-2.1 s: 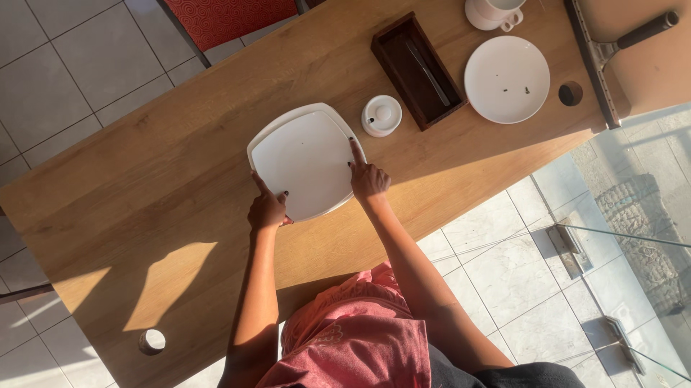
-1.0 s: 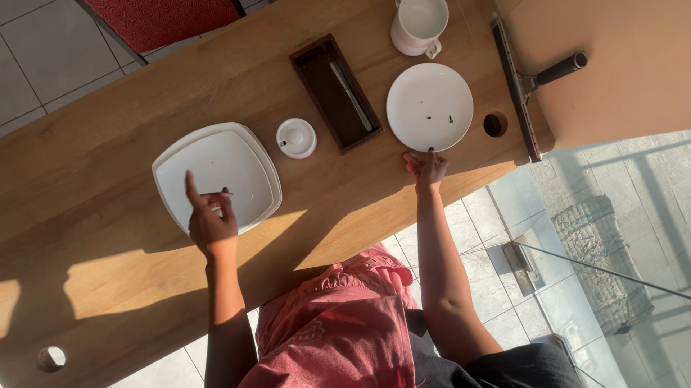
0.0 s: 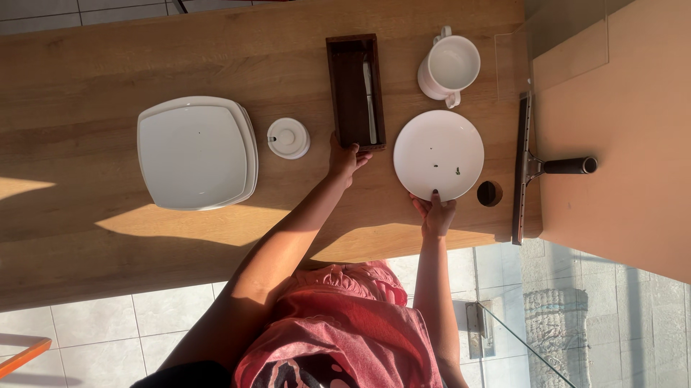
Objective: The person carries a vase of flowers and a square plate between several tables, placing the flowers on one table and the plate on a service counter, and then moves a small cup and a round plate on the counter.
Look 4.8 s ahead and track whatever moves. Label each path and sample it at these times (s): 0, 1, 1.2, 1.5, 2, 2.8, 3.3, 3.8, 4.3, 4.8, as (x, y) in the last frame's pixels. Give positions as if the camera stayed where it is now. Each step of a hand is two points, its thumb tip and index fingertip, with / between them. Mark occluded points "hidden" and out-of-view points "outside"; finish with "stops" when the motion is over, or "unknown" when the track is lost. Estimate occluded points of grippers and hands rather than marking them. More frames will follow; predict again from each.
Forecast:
stack of square white plates: (197, 153) (197, 153) (197, 153) (197, 153) (211, 150) (262, 168) (227, 182) hidden hidden hidden
small white lidded sugar cup: (288, 138) (299, 135) (319, 136) (312, 144) (312, 144) (312, 144) (312, 144) hidden hidden hidden
left hand: (354, 145)/(341, 130) (310, 153)/(294, 109) (329, 154)/(313, 111) (259, 141)/(210, 124) (174, 173)/(161, 162) (231, 191)/(218, 179) (112, 251)/(64, 257) outside outside outside
right hand: (437, 191)/(441, 188) (401, 169)/(401, 170) (395, 172)/(395, 171) (351, 173)/(350, 172) (249, 171)/(268, 168) (301, 190)/(313, 188) (247, 181)/(271, 152) outside outside outside

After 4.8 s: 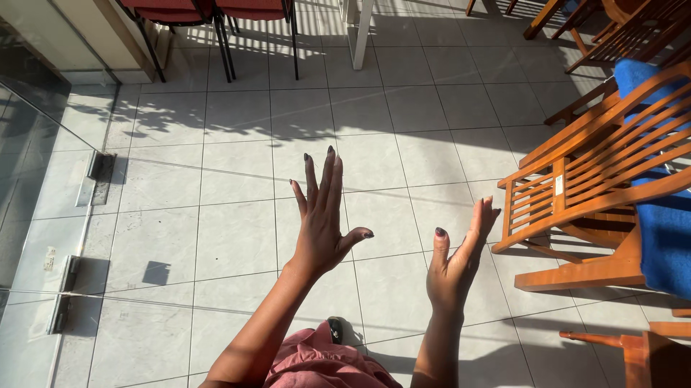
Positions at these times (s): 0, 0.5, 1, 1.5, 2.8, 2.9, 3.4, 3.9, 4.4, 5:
left hand: (379, 236)/(338, 163) (406, 28)/outside outside outside outside outside outside outside outside outside
right hand: (440, 229)/(480, 203) (459, 31)/(489, 8) outside outside outside outside outside outside outside outside

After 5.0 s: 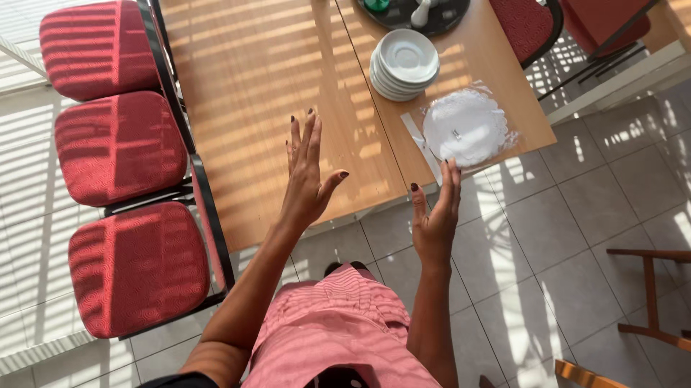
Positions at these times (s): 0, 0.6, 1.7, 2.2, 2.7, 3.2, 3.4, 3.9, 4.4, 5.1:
white vase with roses: hidden outside (299, 33) (287, 84) outside outside outside outside hidden hidden
left hand: (346, 173)/(315, 121) (335, 61)/(317, 41) unknown
right hand: (413, 187)/(444, 163) (352, 73)/(357, 50) (341, 76)/(349, 58) (298, 149)/(299, 121) (217, 356)/(200, 343) outside outside outside outside outside

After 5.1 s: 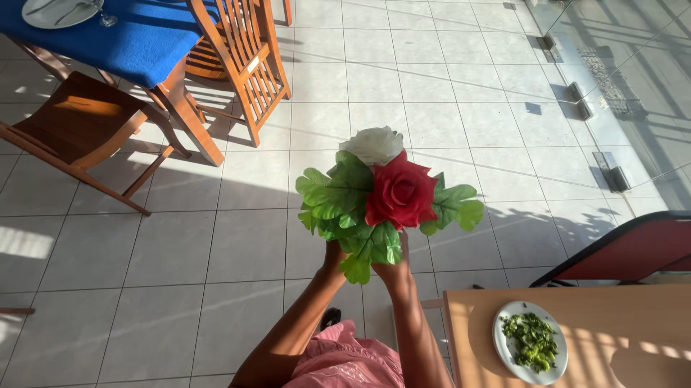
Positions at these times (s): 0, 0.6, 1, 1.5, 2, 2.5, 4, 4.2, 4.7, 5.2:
white vase with roses: (383, 205) outside outside outside outside outside outside outside outside outside
left hand: (373, 234)/(366, 214) (403, 51)/(398, 33) outside outside outside outside outside outside outside outside
right hand: (364, 238)/(370, 231) (399, 74)/(402, 68) outside outside outside outside outside outside outside outside

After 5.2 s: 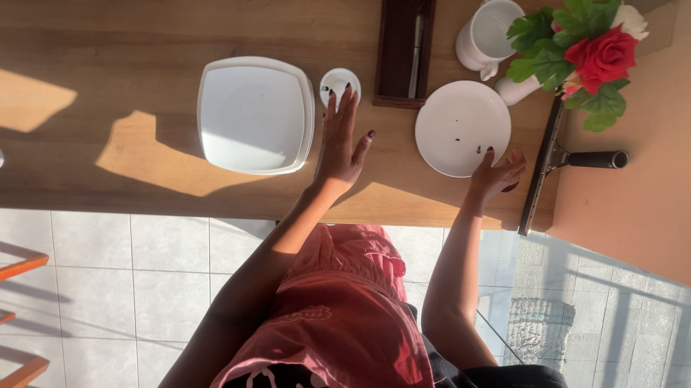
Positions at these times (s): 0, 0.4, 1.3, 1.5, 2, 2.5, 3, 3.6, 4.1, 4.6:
round white plate with crumbs: (462, 128) (460, 135) (339, 159) (277, 134) (247, 126) stops
left hand: (372, 134)/(354, 94) (377, 158)/(369, 122) (308, 154)/(295, 127) (247, 145)/(237, 129) (220, 148)/(202, 132) (245, 144)/(225, 124) (253, 152)/(237, 128) stops
right hand: (492, 151)/(519, 151) (481, 164)/(483, 169) (397, 184)/(406, 187) (342, 149)/(353, 151) (309, 131)/(318, 130) (300, 135)/(312, 132) (291, 129)/(308, 111) (283, 135)/(307, 110) (296, 136)/(305, 115) (299, 127)/(308, 131)

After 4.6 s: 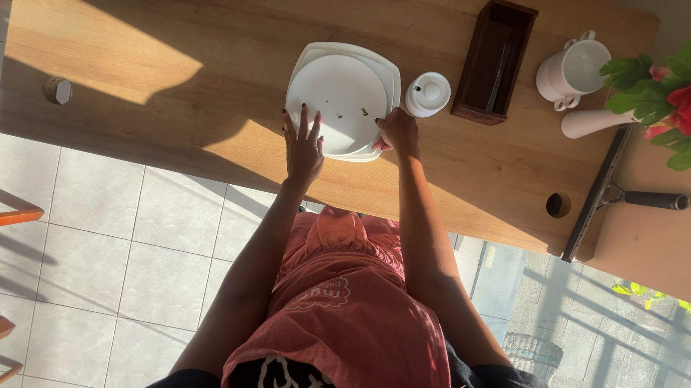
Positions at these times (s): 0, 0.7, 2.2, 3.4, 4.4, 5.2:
round white plate with crumbs: (336, 105) (342, 102) (442, 165) stops
small white lidded sugar cup: (428, 94) (428, 94) (428, 94) (483, 98) (533, 130) (538, 130)
left hand: (321, 138)/(319, 112) (325, 141)/(321, 112) (413, 167)/(410, 138) (414, 127)/(416, 89) (418, 139)/(425, 105) (402, 136)/(407, 104)
right hand: (378, 118)/(385, 124) (378, 117)/(388, 119) (471, 180)/(478, 181) (472, 124)/(499, 72) (519, 147)/(545, 107) (455, 92)/(458, 69)

